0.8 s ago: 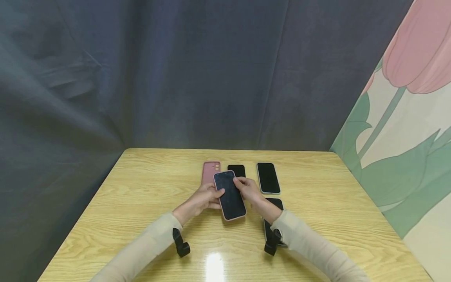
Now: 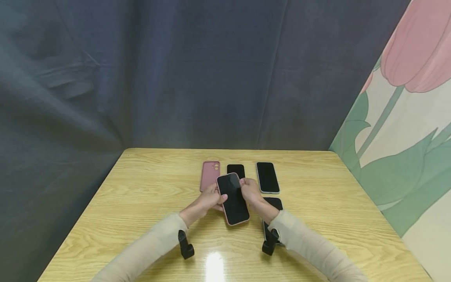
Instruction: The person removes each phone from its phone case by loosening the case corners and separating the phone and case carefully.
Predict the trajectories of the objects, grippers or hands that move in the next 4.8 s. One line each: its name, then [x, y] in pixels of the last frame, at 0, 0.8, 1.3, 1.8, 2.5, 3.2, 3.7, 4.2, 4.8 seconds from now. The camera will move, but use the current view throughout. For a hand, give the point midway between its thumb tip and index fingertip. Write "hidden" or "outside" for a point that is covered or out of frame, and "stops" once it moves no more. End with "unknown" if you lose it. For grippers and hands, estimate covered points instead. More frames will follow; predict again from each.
pink phone case: [233, 200] [233, 200] [233, 197] [232, 194] [227, 188] [226, 186] [228, 186] [227, 186] [224, 187]
dark blue smartphone: [233, 199] [233, 199] [233, 196] [232, 194] [227, 187] [226, 185] [228, 185] [227, 185] [224, 186]
left hand: [233, 191] [232, 191] [232, 190] [231, 188] [226, 181] [225, 182] [226, 180] [224, 180] [222, 182]

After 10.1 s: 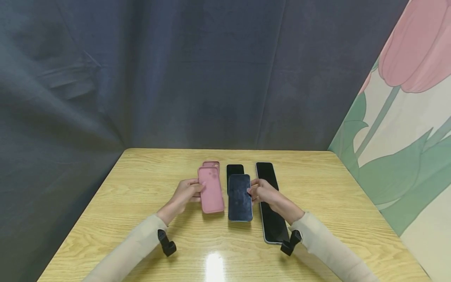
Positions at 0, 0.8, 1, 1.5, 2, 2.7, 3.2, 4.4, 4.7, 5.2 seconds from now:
pink phone case: [211, 190] [210, 192] [210, 192] [210, 193] [209, 193] [207, 195] [206, 196] [206, 210] [206, 215] [206, 217]
dark blue smartphone: [240, 197] [240, 216] [240, 218] stops
left hand: [209, 184] [208, 186] [208, 186] [209, 186] [207, 187] [205, 188] [204, 190] [205, 204] [206, 208] [207, 211]
right hand: [254, 189] [255, 205] [253, 206] [252, 209] [254, 209] [253, 209] [253, 208] [256, 202] stops

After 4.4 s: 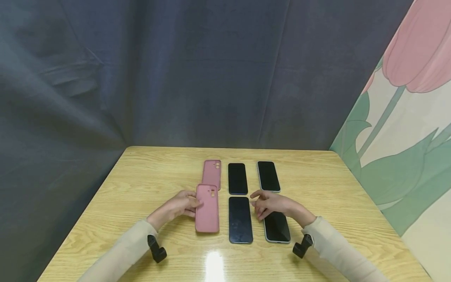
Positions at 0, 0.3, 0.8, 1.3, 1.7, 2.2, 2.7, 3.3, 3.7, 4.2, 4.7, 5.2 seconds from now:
pink phone case: [207, 208] [207, 214] [208, 216] stops
left hand: [206, 202] [208, 207] [208, 210] [204, 209] [201, 207] [205, 203] [210, 200] [216, 199] stops
right hand: [257, 201] [258, 202] [259, 201] [259, 201] [259, 202] [260, 198] [264, 187] [274, 177] [275, 178] [274, 182] [275, 178] [276, 176]

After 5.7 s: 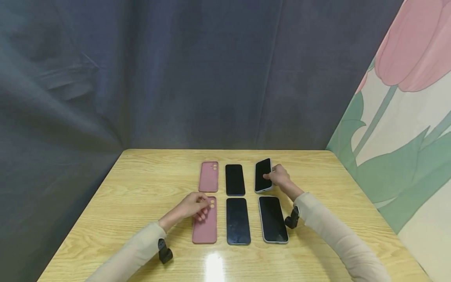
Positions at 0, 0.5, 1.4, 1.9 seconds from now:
light blue phone case: [264, 175] [262, 175] [244, 183] [233, 193]
black smartphone: [263, 175] [262, 174] [244, 183] [233, 193]
left hand: [215, 204] [217, 203] [221, 188] [229, 188]
right hand: [274, 175] [271, 176] [256, 182] [243, 191]

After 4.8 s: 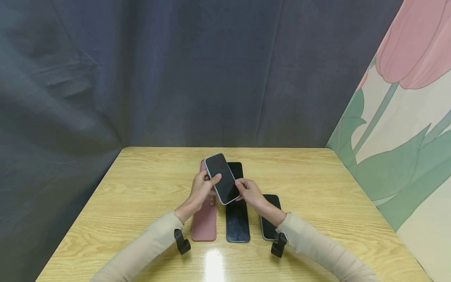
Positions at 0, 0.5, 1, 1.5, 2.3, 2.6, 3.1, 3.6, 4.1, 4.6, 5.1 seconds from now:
light blue phone case: [223, 179] [225, 180] [222, 181] [221, 183] [223, 188] [224, 188] [225, 187] [226, 187] [225, 187] [225, 185] [218, 186]
black smartphone: [223, 179] [225, 179] [222, 180] [221, 183] [223, 188] [225, 187] [226, 186] [227, 186] [227, 186] [227, 185] [230, 184]
left hand: [225, 172] [226, 173] [223, 174] [222, 177] [224, 183] [225, 182] [227, 181] [226, 181] [226, 182] [224, 182] [221, 182]

